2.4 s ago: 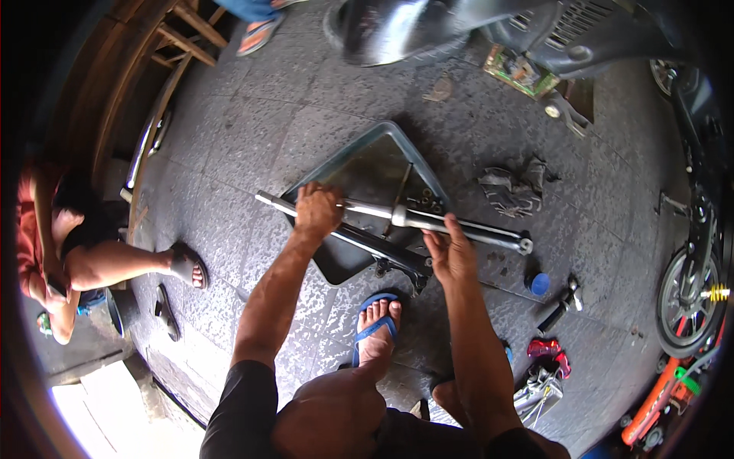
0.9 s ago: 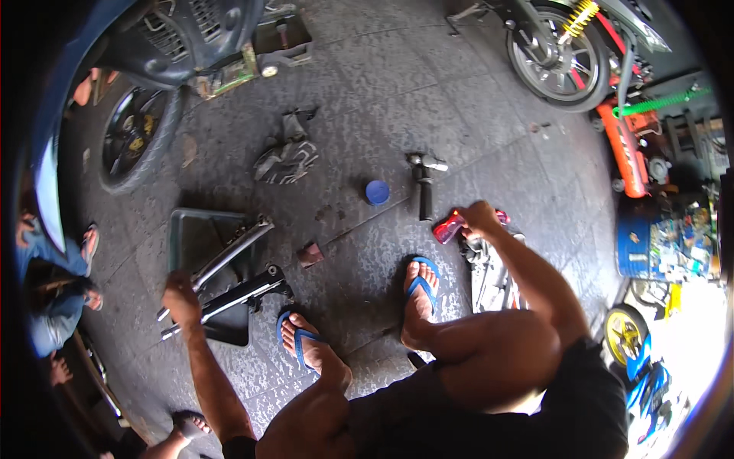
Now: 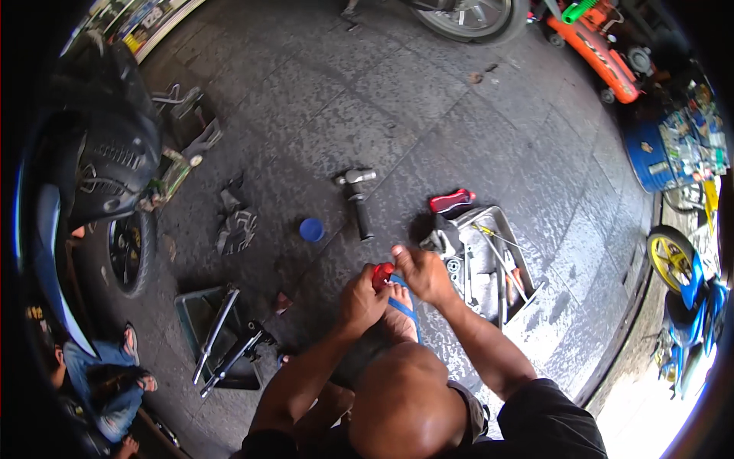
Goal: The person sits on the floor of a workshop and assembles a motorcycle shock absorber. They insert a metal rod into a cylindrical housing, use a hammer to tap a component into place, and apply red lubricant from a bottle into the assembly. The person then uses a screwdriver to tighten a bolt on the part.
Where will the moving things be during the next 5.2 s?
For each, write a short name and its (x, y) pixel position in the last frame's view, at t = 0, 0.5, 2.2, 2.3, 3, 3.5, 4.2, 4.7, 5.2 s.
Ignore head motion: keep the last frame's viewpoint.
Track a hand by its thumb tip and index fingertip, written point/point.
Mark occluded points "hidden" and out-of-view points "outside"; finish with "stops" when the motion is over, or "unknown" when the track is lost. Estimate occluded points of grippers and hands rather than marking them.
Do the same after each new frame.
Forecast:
small bottle of red oil: (381, 277) (337, 279) (322, 292) (322, 293) (348, 235) (349, 241) (334, 245) (350, 238) (418, 164)
black-handled hammer: (359, 201) (370, 187) (490, 188) stops
small round blue tub: (312, 229) (312, 229) (320, 216) (329, 206) (442, 159) stops
small red bottle cap: (388, 269) (335, 271) (331, 290) (330, 291) hidden hidden hidden (337, 229) (337, 229)
left hand: (387, 282)/(376, 273) (351, 282)/(344, 273) (347, 293)/(338, 298) (343, 294)/(335, 300) (361, 241)/(351, 238) (376, 256)/(369, 252) (357, 245)/(348, 243) (364, 248)/(357, 224) (377, 254)/(359, 226)
right hand: (395, 251)/(404, 264) (369, 207)/(380, 215) (329, 229)/(329, 200) (333, 221)/(336, 194) (358, 225)/(378, 234) (365, 243)/(368, 229) (358, 214)/(357, 225) (350, 255)/(348, 220) (418, 169)/(433, 151)

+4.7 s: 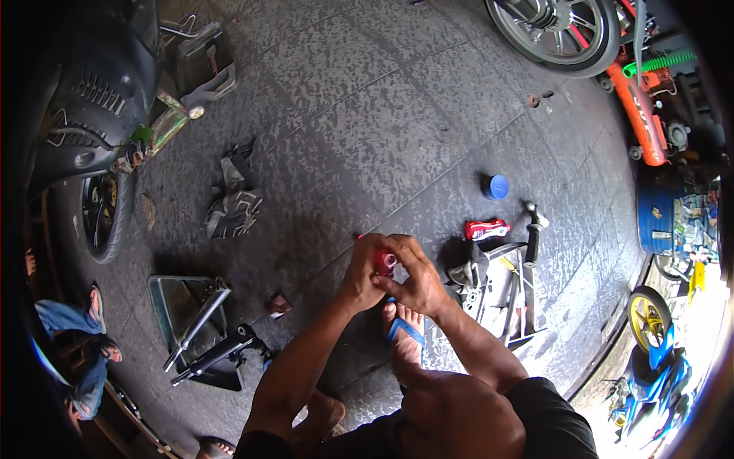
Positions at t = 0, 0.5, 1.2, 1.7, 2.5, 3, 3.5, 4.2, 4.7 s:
small bottle of red oil: (385, 263) (469, 186) stops
small bottle of red oil: (486, 229) (486, 229) (486, 229) (486, 229) (426, 277) (355, 292) (373, 272) (362, 249) (356, 242)
small red bottle cap: (360, 236) (360, 236) (360, 236) (360, 236) (360, 236) (340, 230) (275, 202) stops
small red bottle cap: (507, 228) (507, 228) (507, 228) (507, 228) (419, 265) (361, 286) (379, 267) (380, 243) hidden
left hand: (388, 267)/(388, 241) (399, 274)/(386, 239) (382, 274)/(370, 243) (409, 286)/(407, 266) (425, 289)/(416, 260) (365, 293)/(353, 281) (382, 278)/(371, 270) (377, 261)/(370, 243) (374, 254)/(368, 233)
right hand: (379, 280)/(384, 239) (463, 189)/(482, 173) (470, 197)/(495, 178) (499, 291)/(501, 280) (418, 288)/(422, 265) (366, 244)/(358, 240) (377, 255)/(396, 267) (369, 262)/(397, 242) (390, 222)/(390, 224)

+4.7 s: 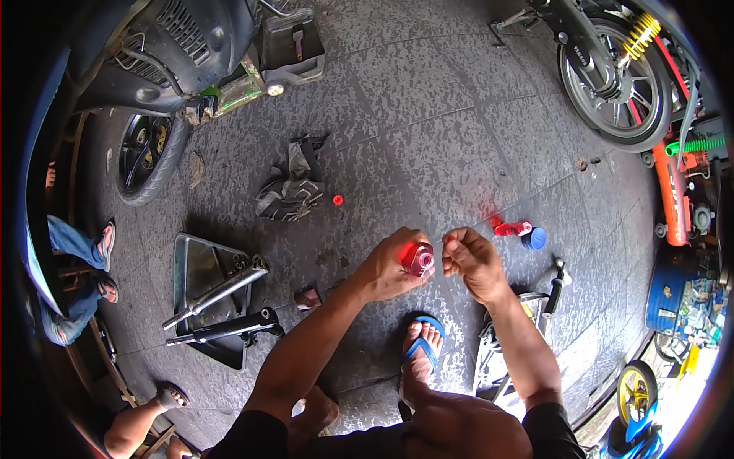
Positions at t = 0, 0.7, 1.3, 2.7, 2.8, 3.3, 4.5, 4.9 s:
black and chrome fork leg: (218, 295) (218, 295) (218, 295) (223, 295) (226, 287) (355, 265) (343, 449) outside
small bottle of red oil: (417, 258) (468, 281) (519, 266) (521, 260) (526, 262) (530, 357) (511, 369) (500, 294)
left hand: (426, 273)/(425, 252) (449, 295)/(450, 266) (425, 242)/(420, 227) (245, 292)/(236, 276) (241, 287)/(234, 271) (377, 290)/(369, 286) (378, 417)/(362, 422) (368, 439)/(346, 438)
right hand: (447, 247)/(444, 248) (462, 296)/(480, 272) (526, 272)/(538, 261) (517, 259)/(536, 250) (521, 260)/(539, 252) (512, 296)/(540, 269) (506, 295)/(524, 268) (492, 270)/(510, 256)

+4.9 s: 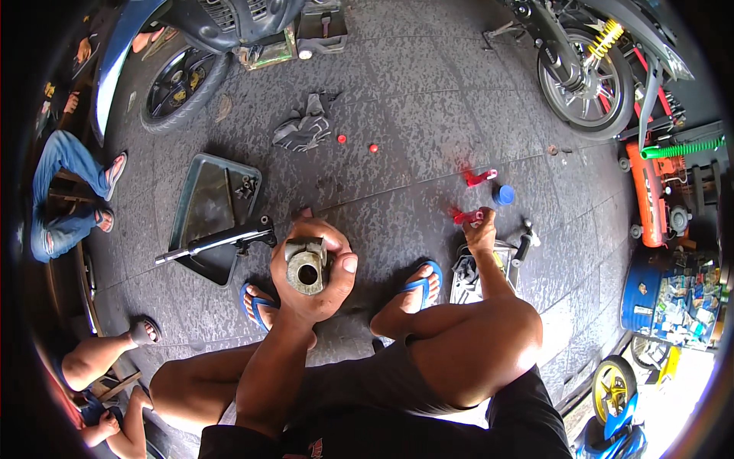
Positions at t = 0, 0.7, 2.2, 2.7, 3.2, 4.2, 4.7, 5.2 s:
black and chrome fork leg: (306, 266) (321, 262) (363, 264) (337, 279) (353, 288) (380, 249) stops
small bottle of red oil: (469, 217) (466, 219) (466, 219) (466, 219) (475, 211) (323, 296) (312, 311) (294, 311)
left hand: (351, 257)/(334, 245) (368, 254)/(342, 238) (410, 256)/(375, 230) (382, 270)/(351, 240) (396, 278)/(369, 251) (423, 258)/(390, 214) (425, 260)/(390, 215) (416, 259)/(392, 217)
right hand: (465, 219)/(481, 208) (449, 266)/(475, 253) (494, 258)/(510, 245) (465, 235)/(494, 209) (473, 217)/(485, 199) (431, 277)/(434, 227) (436, 282)/(429, 231) (442, 281)/(426, 226)

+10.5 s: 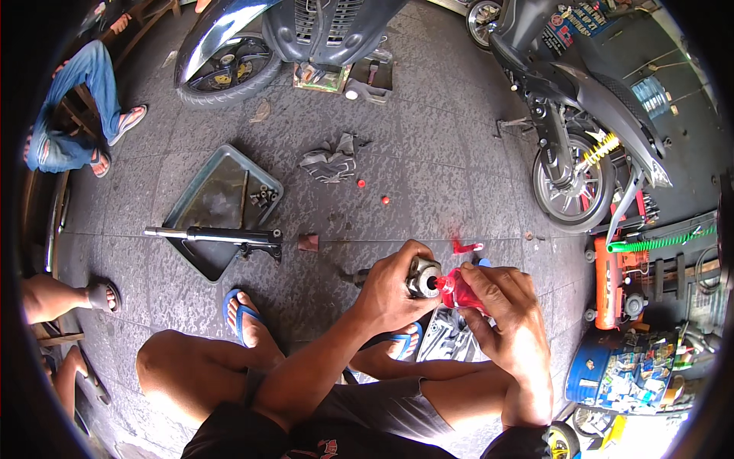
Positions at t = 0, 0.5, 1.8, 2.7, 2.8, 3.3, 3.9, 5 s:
small bottle of red oil: (463, 289) (474, 275) (509, 270) (546, 263) (546, 264) (545, 264) (543, 268) (468, 294)
right hand: (465, 313)/(467, 269) (473, 295)/(493, 244) (513, 290)/(540, 238) (554, 279)/(577, 240) (552, 280)/(578, 236) (550, 280)/(576, 237) (546, 282)/(573, 241) (474, 315)/(469, 287)

